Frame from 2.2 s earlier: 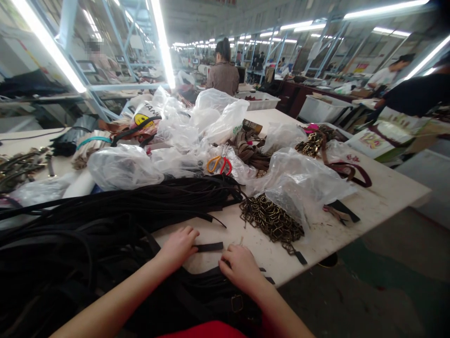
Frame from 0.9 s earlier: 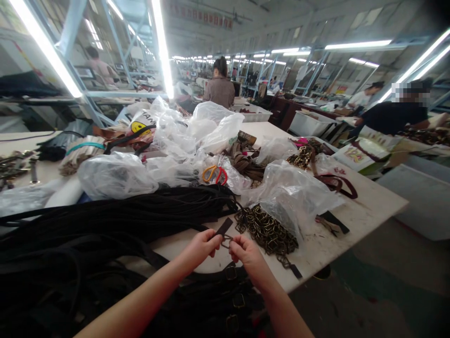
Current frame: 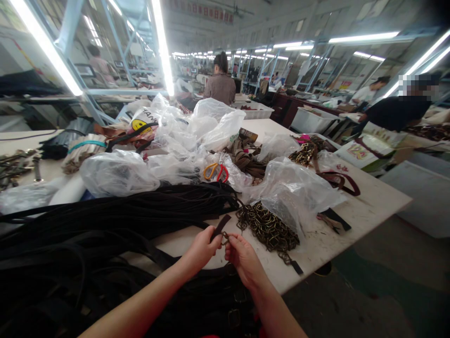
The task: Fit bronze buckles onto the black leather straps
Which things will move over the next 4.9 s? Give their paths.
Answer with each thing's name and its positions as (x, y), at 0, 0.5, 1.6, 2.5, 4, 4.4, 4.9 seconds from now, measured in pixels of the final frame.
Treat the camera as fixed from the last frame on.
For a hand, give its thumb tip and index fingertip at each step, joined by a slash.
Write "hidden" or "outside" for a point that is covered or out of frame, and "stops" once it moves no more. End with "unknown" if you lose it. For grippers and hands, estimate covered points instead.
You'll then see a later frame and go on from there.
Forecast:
black leather strap: (219, 227) (222, 230) (240, 230) (234, 237) (220, 246) (214, 261) (202, 278)
bronze buckle: (224, 238) (226, 244) (257, 225) (246, 238) (227, 245) (229, 257) (221, 272)
left hand: (221, 236)/(220, 239) (224, 241)/(222, 244) (227, 236)/(227, 242) (226, 238)/(228, 239) (220, 250)/(221, 242) (203, 256)/(202, 257) (178, 234)/(182, 232)
right hand: (230, 237)/(227, 237) (228, 236)/(227, 237) (244, 227)/(244, 223) (228, 239)/(229, 236) (231, 242)/(234, 235) (250, 244)/(245, 237) (222, 264)/(218, 268)

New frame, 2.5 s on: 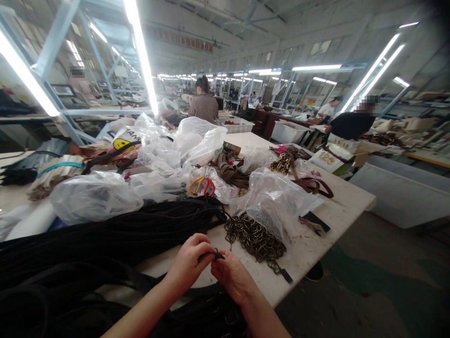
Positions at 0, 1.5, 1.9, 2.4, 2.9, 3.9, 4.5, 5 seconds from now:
black leather strap: (213, 253) (202, 264) (198, 282) (187, 303) (190, 295) stops
bronze buckle: (217, 253) (205, 262) (211, 275) (203, 292) (202, 287) stops
black leather strap: hidden hidden hidden (180, 246) (176, 251) (206, 250) (196, 244) (195, 245)
left hand: (213, 255)/(215, 256) (209, 269)/(210, 260) (192, 278)/(191, 280) (164, 257)/(169, 254) (167, 264)/(171, 265) (202, 252)/(201, 265) (205, 249)/(204, 257) (205, 252)/(204, 259)
right hand: (215, 256)/(217, 253) (219, 259)/(223, 251) (239, 258)/(234, 252) (212, 285)/(208, 290) (212, 282)/(208, 279) (233, 241)/(232, 243) (208, 258)/(210, 263) (214, 253)/(210, 262)

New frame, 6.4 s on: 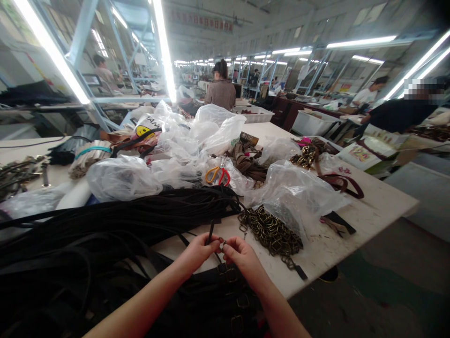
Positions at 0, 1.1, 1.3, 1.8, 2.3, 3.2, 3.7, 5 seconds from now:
black leather strap: (210, 234) hidden hidden hidden hidden (223, 234) (225, 239) (217, 238)
bronze buckle: (221, 244) hidden hidden hidden (238, 234) (236, 233) (232, 237) (220, 236)

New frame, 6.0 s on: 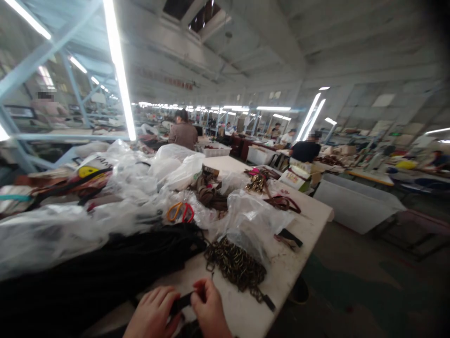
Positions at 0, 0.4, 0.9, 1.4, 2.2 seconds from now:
black leather strap: (181, 302) (172, 324) (169, 329) outside outside
bronze buckle: (184, 309) (185, 319) (190, 323) outside outside
left hand: (174, 313)/(181, 301) (180, 336)/(182, 306) (165, 335)/(164, 329) outside/(114, 330) (137, 293)/(142, 291)
right hand: (195, 298)/(195, 290) (204, 302)/(205, 295) (209, 310)/(205, 307) outside (184, 330)/(178, 331)

